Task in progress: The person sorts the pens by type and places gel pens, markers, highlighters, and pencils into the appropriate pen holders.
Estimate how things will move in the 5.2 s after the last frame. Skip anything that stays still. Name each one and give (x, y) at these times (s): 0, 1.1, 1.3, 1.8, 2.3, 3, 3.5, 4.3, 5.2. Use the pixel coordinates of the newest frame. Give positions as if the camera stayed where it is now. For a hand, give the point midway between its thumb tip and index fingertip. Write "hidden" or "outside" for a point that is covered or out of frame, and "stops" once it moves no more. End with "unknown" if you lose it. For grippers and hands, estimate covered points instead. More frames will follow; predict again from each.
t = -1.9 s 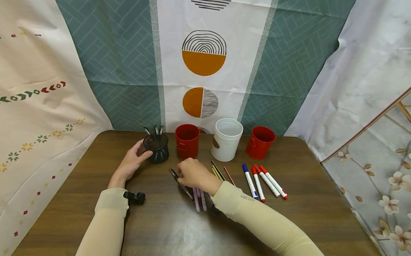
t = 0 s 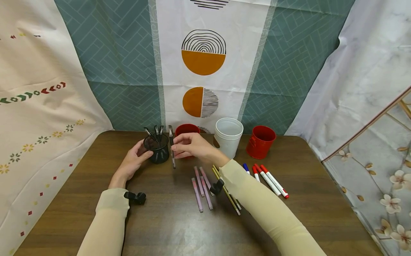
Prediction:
black gel pen: (172, 146) (160, 125) (161, 124) (161, 126) (159, 127) (157, 132) (152, 137) hidden hidden
left hand: (149, 145) (149, 145) (149, 145) (149, 145) (149, 145) (148, 145) (148, 145) (144, 141) (146, 127)
right hand: (170, 147) (159, 125) (159, 125) (159, 126) (156, 127) (155, 131) (155, 133) (190, 135) (226, 145)

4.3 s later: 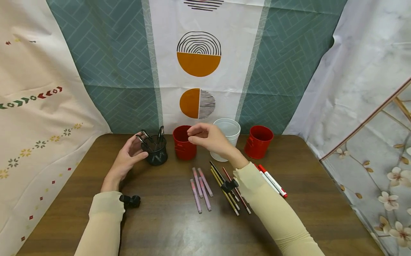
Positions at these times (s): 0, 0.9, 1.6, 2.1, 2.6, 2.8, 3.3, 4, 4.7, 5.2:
left hand: (141, 143) (143, 129) (170, 134) (176, 138) stops
right hand: (186, 137) (223, 145) (227, 149) (224, 152) (217, 159) (214, 162) (206, 174) (197, 187) (194, 194) (193, 195)

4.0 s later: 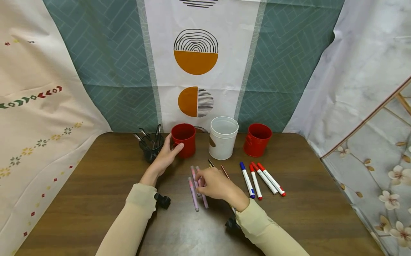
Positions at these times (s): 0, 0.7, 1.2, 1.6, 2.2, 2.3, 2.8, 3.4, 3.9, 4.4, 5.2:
pink highlighter: (193, 194) (193, 194) (193, 194) (194, 192) (194, 191) (194, 191) (198, 182) (201, 171) (206, 158) (210, 148) (204, 123)
right hand: (194, 186) (192, 192) (190, 193) (191, 193) (192, 192) (193, 191) (196, 183) (200, 171) (205, 159) (209, 148) (203, 123)

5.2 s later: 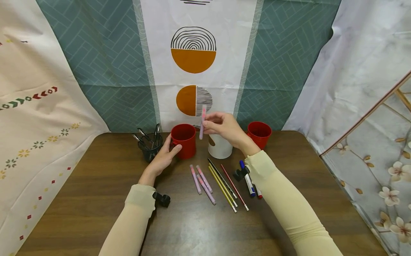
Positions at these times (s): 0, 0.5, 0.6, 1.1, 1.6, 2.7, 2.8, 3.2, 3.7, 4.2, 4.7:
pink highlighter: (202, 122) (198, 118) (197, 116) (192, 111) (187, 113) (185, 121) (186, 121) (186, 123) (184, 135) stops
right hand: (202, 122) (198, 117) (197, 116) (192, 111) (187, 113) (183, 120) (183, 121) (183, 123) (184, 123) (190, 132) (195, 153)

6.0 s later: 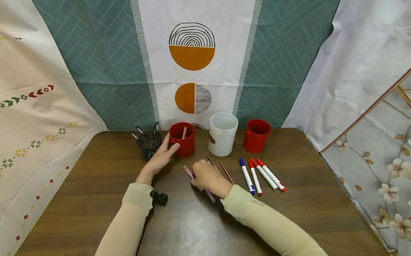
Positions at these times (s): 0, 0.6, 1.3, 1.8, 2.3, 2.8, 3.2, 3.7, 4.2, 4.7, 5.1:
pink highlighter: (193, 178) (190, 178) (193, 165) (197, 142) (193, 128) (188, 121) (184, 121) (183, 122) (183, 123) (176, 135) (176, 135)
right hand: (192, 181) (188, 180) (192, 168) (196, 144) (191, 129) (185, 122) (182, 121) (181, 122) (181, 123) (181, 123) (182, 128)

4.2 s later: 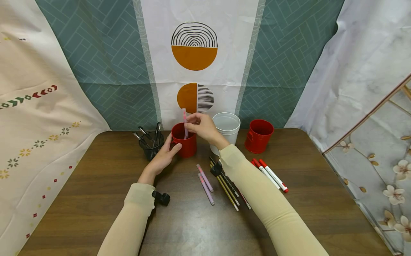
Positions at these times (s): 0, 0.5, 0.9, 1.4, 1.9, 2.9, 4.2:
pink highlighter: (186, 123) (178, 136) stops
right hand: (183, 123) (183, 124) (184, 128) (199, 141) (205, 154) (199, 176) (201, 188)

